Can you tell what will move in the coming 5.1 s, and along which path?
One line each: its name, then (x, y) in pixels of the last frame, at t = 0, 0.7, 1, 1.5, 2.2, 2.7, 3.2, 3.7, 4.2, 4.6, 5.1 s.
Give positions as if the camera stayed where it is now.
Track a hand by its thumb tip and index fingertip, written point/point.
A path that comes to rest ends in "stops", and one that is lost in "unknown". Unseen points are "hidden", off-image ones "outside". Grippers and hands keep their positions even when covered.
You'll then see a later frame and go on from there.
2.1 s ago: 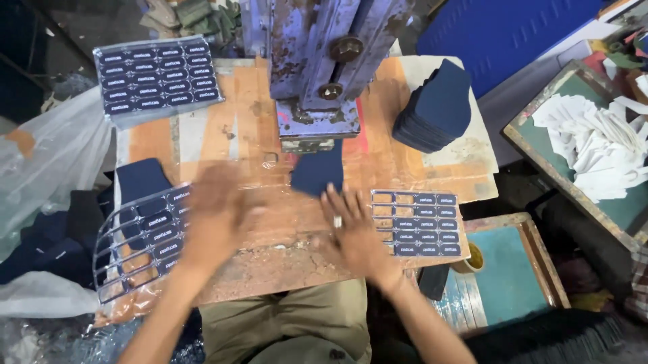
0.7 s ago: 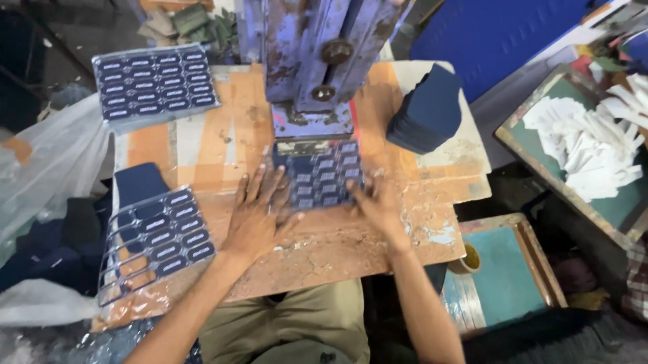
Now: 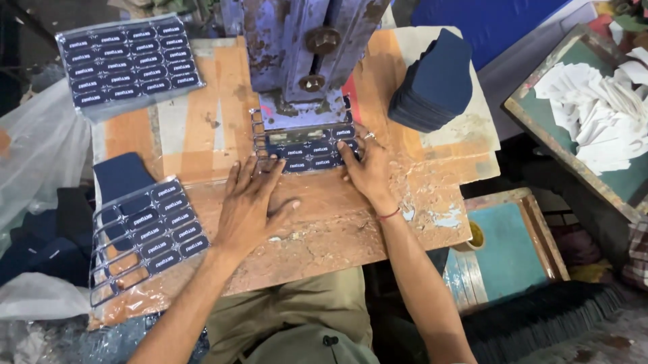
clear sheet of navy labels: (304, 140) (305, 139) (304, 141) (304, 141) (304, 141) (301, 145) (184, 203) (134, 226) stops
clear sheet of navy labels: (148, 239) (148, 239) (124, 252) (271, 246) (368, 197) (388, 195) (402, 194) (402, 194) (402, 194) (426, 205) (282, 194)
navy fabric piece: (127, 192) (127, 192) (97, 214) (261, 202) (192, 205) hidden hidden hidden hidden hidden hidden
navy fabric piece: hidden hidden hidden hidden hidden hidden (161, 172) (112, 195) stops
navy fabric piece: hidden hidden hidden hidden hidden (439, 74) (438, 70) (308, 189) (296, 136) stops
left hand: (298, 202)/(282, 157) (297, 208)/(283, 163) (114, 232)/(80, 223) (249, 201)/(210, 163) (241, 232)/(246, 215) (289, 147)/(254, 122) (164, 207)/(160, 197) (140, 219)/(55, 185) (296, 188)/(284, 153) (293, 189)/(281, 155) (292, 202)/(286, 167)
right hand: (340, 142)/(348, 121) (343, 145)/(347, 124) (370, 206)/(371, 189) (296, 207)/(292, 198) (408, 186)/(409, 178) (427, 183)/(439, 166) (438, 110)/(447, 88) (310, 261)/(317, 216) (304, 182)/(303, 154) (450, 212)/(470, 208) (336, 197)/(332, 185)

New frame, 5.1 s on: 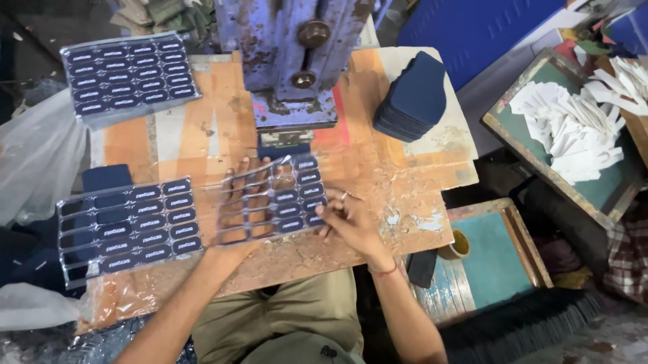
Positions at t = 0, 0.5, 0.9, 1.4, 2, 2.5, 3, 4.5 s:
clear sheet of navy labels: (130, 231) (130, 231) (130, 231) (130, 231) (229, 247) (247, 254) (273, 228) (372, 205)
clear sheet of navy labels: (273, 200) (270, 148) (269, 150) (269, 149) (269, 149) (269, 149) (269, 149) (280, 225)
navy fabric piece: (109, 200) (109, 200) (109, 200) (109, 200) (218, 218) (238, 238) (244, 216) hidden
navy fabric piece: (286, 148) hidden hidden hidden hidden hidden hidden (292, 212)
left hand: (283, 209)/(278, 175) (288, 205)/(271, 166) (286, 203)/(267, 166) (266, 205)/(249, 167) (230, 248)/(193, 216) (255, 230)/(251, 204) (258, 208)/(253, 206) (252, 246)/(271, 209)
right hand: (325, 203)/(322, 193) (313, 162)/(321, 137) (313, 159)/(316, 166) (321, 177)/(328, 151) (289, 244)/(292, 204) (280, 235)/(290, 201) (295, 198)/(298, 188) (403, 192)/(415, 180)

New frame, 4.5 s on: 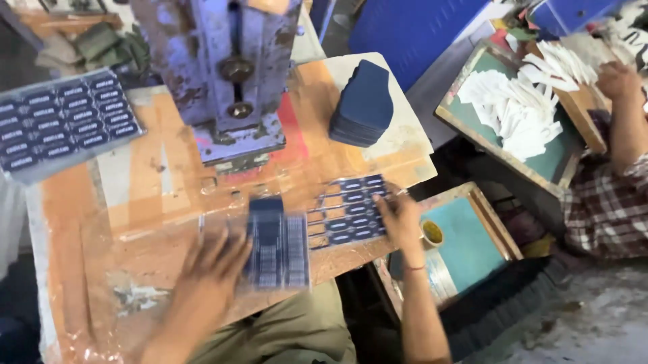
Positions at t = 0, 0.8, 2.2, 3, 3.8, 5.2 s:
clear sheet of navy labels: (346, 212) (359, 205) (300, 227) (252, 155) (250, 159) (249, 160)
clear sheet of navy labels: (255, 251) (102, 259) (104, 269) (104, 269) (104, 269) (259, 363)
navy fabric piece: (266, 235) (107, 235) (105, 243) (105, 243) (105, 243) (225, 243)
navy fabric piece: (367, 96) (277, 214) (245, 171) hidden hidden hidden
left hand: (230, 276)/(244, 235) (102, 312)/(71, 265) (250, 222)/(232, 188) (256, 223)/(230, 188) (256, 224)/(231, 189) (247, 234)/(237, 237)
right hand: (374, 195)/(383, 182) (325, 246)/(324, 220) (346, 205)/(345, 195) (291, 154)/(293, 137) (288, 155)/(292, 140) (308, 314)/(301, 317)

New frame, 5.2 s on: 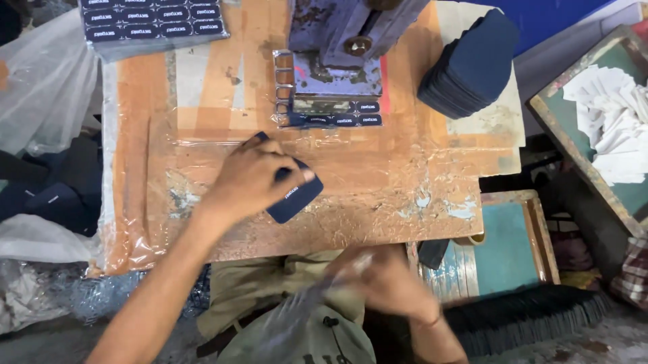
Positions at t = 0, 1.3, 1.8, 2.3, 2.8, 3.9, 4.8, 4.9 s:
clear sheet of navy labels: (329, 101) (263, 158) (154, 172) stops
clear sheet of navy labels: (299, 308) (431, 187) (431, 187) (431, 187) (457, 202) (305, 98) stops
navy fabric piece: hidden (240, 150) (110, 159) (120, 167) (120, 167) (120, 167) (120, 167) (132, 172)
navy fabric piece: (480, 56) (485, 53) (336, 171) (322, 112) (319, 114) hidden hidden hidden
left hand: (308, 179)/(294, 179) (227, 223)/(240, 194) (187, 217)/(160, 185) (315, 166)/(306, 127) (314, 166)/(304, 127) (317, 169)/(303, 127) (277, 178)/(257, 124) (200, 174)/(148, 126)
right hand: (349, 276)/(342, 277) (474, 94)/(494, 70) (344, 235)/(347, 206) (325, 162)/(333, 129) (474, 208)/(485, 209) (351, 125)/(357, 103) (361, 144)/(360, 136) (370, 169)/(374, 149)

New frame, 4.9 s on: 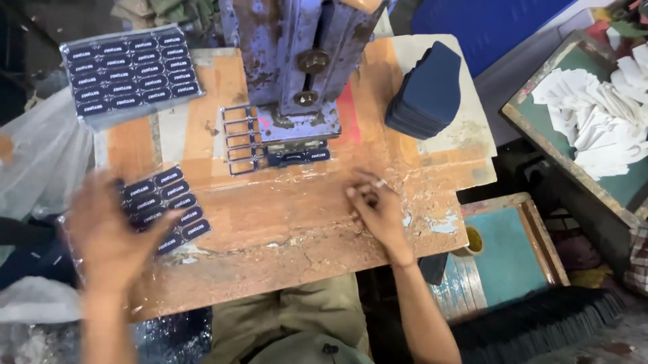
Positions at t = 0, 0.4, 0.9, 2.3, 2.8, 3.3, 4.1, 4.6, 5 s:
clear sheet of navy labels: (142, 217) (188, 250) (262, 265) (397, 204) (397, 204) (397, 204) (433, 222) (304, 154) (298, 134)
clear sheet of navy labels: (274, 141) (274, 141) (274, 141) (223, 222) (146, 212) (147, 224) stops
navy fabric piece: (115, 226) (163, 241) (252, 220) hidden hidden hidden hidden hidden hidden
navy fabric piece: hidden hidden hidden (236, 213) (140, 204) (140, 211) stops
navy fabric piece: hidden hidden hidden (429, 84) (439, 78) (296, 154) (289, 153) stops
left hand: (182, 220)/(130, 181) (196, 268)/(158, 242) (265, 196)/(258, 217) (233, 276)/(235, 241) (168, 252)/(149, 227) (290, 205)/(272, 163) (293, 200)/(279, 165) (286, 203)/(277, 164) (294, 198)/(276, 164)
right hand: (345, 195)/(348, 175) (286, 251)/(291, 208) (303, 271)/(286, 260) (438, 166)/(465, 142) (456, 117)/(456, 114) (306, 201)/(311, 162) (461, 229)/(464, 228) (342, 163)/(341, 152) (338, 132)/(337, 118)

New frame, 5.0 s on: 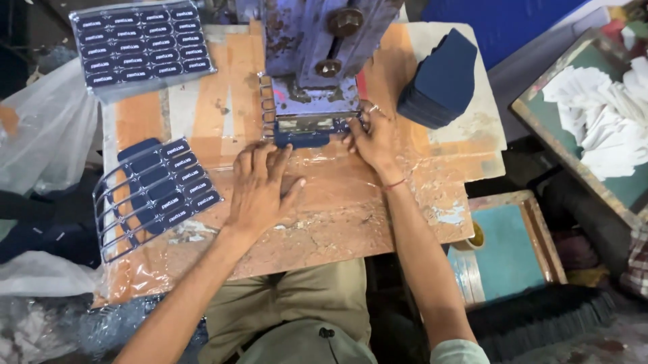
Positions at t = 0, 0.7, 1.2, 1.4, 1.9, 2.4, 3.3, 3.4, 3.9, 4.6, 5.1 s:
clear sheet of navy labels: (309, 119) (309, 119) (306, 120) (306, 120) (306, 120) (306, 120) (306, 120) (306, 120) (241, 194) (151, 178) (150, 184)
clear sheet of navy labels: (157, 199) (157, 199) (135, 221) (210, 239) (255, 232) (393, 191) (378, 188) (377, 189) (398, 193) stops
navy fabric piece: (149, 184) (149, 184) (111, 201) (195, 229) (270, 205) (191, 189) hidden hidden hidden hidden hidden
navy fabric piece: (303, 135) (303, 135) (303, 135) (303, 135) (303, 135) (303, 135) (302, 143) (301, 143) (236, 213) (155, 199) (152, 204)
navy fabric piece: hidden hidden hidden hidden hidden hidden (443, 78) (443, 78) (443, 78) (312, 186) (301, 136)
left hand: (303, 184)/(286, 149) (302, 184)/(283, 148) (126, 196)/(79, 166) (198, 230)/(169, 194) (267, 173)/(262, 194) (251, 211)/(252, 200) (275, 150)/(277, 135) (276, 148)/(275, 134) (232, 251)/(217, 239) (164, 219)/(137, 202) (298, 184)/(286, 148)
right hand: (349, 120)/(349, 106) (349, 122)/(348, 107) (377, 200)/(378, 182) (324, 236)/(331, 196) (308, 227)/(304, 224) (414, 200)/(420, 187) (418, 192)/(422, 180) (418, 192)/(422, 179) (442, 141)/(469, 116) (329, 248)/(331, 215) (305, 181)/(312, 150)

